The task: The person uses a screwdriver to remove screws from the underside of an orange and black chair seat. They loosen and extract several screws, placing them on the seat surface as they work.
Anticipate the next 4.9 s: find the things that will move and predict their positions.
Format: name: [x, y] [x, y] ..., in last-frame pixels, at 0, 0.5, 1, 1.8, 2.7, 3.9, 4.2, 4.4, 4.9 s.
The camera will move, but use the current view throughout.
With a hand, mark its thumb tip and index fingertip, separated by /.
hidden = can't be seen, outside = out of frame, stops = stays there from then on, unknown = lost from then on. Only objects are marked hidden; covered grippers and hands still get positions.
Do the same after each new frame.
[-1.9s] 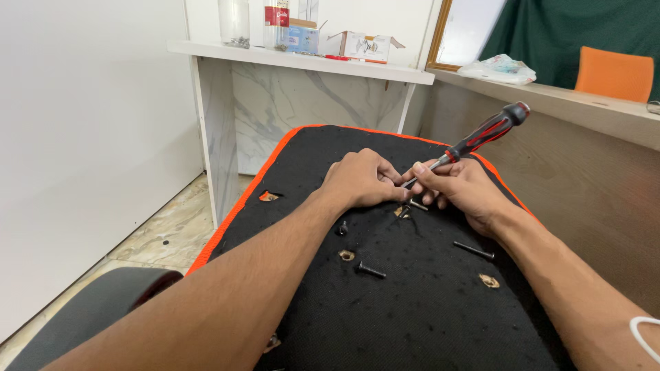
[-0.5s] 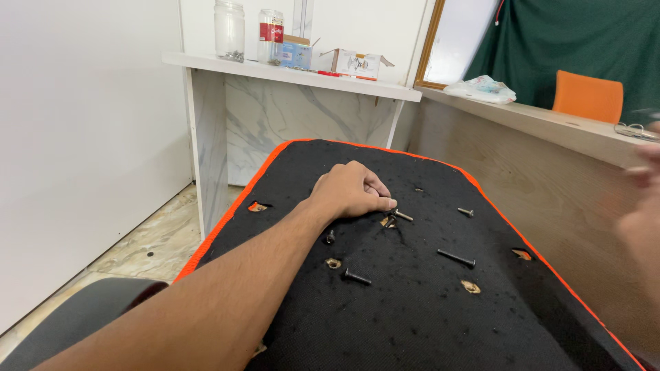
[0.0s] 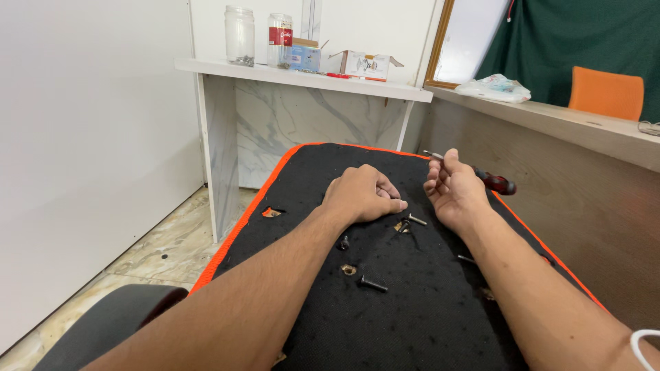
red and black screwdriver: [474, 173] [459, 158] [459, 158] [467, 159] [462, 158] [455, 157] [454, 156] [459, 158] [462, 159]
right hand: [451, 146]/[436, 158] [410, 178]/[402, 188] stops

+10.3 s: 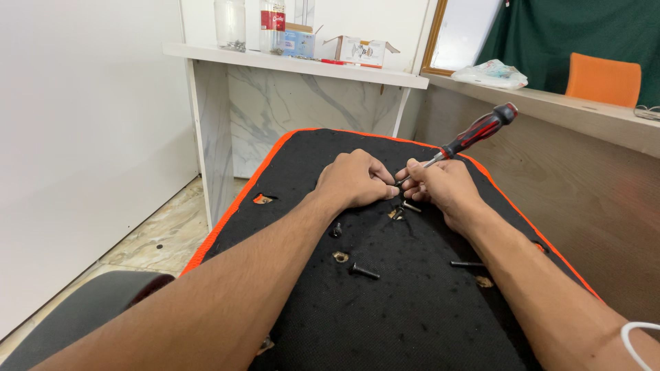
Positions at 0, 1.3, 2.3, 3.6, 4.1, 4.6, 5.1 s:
red and black screwdriver: [461, 142] [454, 142] [457, 141] [451, 141] [445, 137] [456, 139] [459, 143]

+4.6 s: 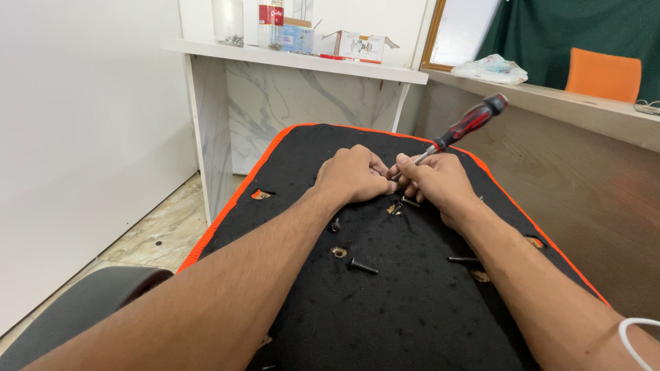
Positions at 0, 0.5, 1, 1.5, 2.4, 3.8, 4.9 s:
right hand: [400, 158]/[394, 174] [401, 157]/[397, 172] [400, 157]/[396, 175] [401, 157]/[395, 175] [401, 158]/[396, 175] [404, 156]/[398, 174] [419, 150]/[409, 167]

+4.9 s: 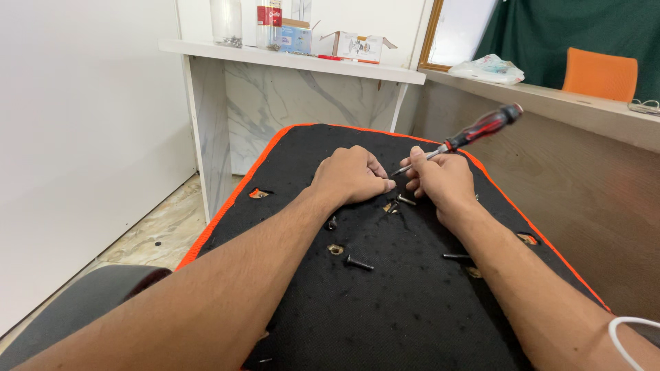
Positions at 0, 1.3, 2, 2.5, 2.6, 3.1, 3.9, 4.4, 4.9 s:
red and black screwdriver: [461, 139] [489, 130] [453, 123] [456, 130] [452, 135] [436, 138] [465, 108] [509, 194] [493, 177]
orange and black chair seat: [386, 247] [386, 247] [386, 247] [386, 247] [386, 247] [386, 247] [386, 238] [388, 239] [386, 225]
silver screw: [406, 200] [406, 200] [406, 200] [406, 200] [406, 200] [406, 200] [409, 186] [496, 243] [498, 233]
left hand: [390, 189]/[379, 182] [366, 176]/[355, 159] [348, 196]/[343, 175] [330, 226]/[314, 190] [320, 228]/[297, 216] [290, 200]/[284, 179] [299, 197]/[277, 212] [290, 190]/[275, 207] [290, 181]/[268, 188]
right hand: [415, 149]/[406, 166] [454, 149]/[443, 163] [428, 129]/[427, 125] [436, 120]/[450, 132] [441, 120]/[450, 133] [442, 126]/[431, 133] [478, 87]/[467, 98] [507, 179]/[494, 200] [492, 164]/[487, 176]

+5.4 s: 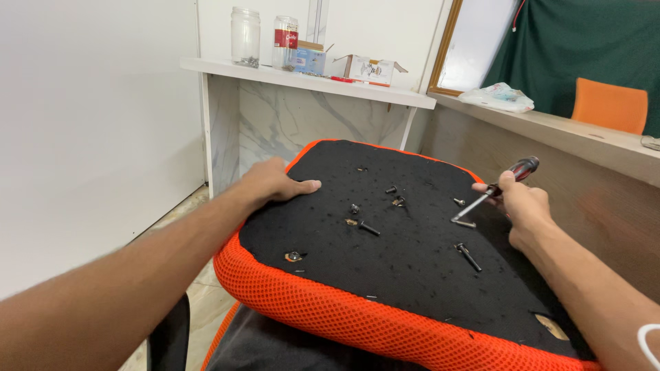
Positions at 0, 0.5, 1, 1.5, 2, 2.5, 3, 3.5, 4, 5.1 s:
red and black screwdriver: [497, 189] [444, 175] [450, 174] [476, 174] [412, 122] [369, 169] [350, 174] [334, 175] [358, 172] [366, 176]
silver screw: [465, 224] [453, 224] [434, 224] [402, 224] [402, 224] [402, 224] [402, 224] [402, 224] [402, 224] hidden
left hand: [316, 188]/[283, 182] [396, 197]/[391, 196] [415, 191]/[404, 209] [396, 192]/[390, 197] [304, 212]/[282, 185] [294, 215]/[268, 200] [296, 225]/[265, 201] [305, 255]/[310, 238] [320, 292]/[320, 281] [323, 288]/[308, 281]
right hand: [506, 173]/[497, 185] [456, 160]/[444, 172] [460, 158]/[449, 169] [486, 160]/[485, 168] [425, 103]/[415, 103] [380, 139]/[356, 135] [375, 125]/[330, 135] [369, 126]/[313, 141] [404, 126]/[339, 145] [417, 104]/[373, 119]

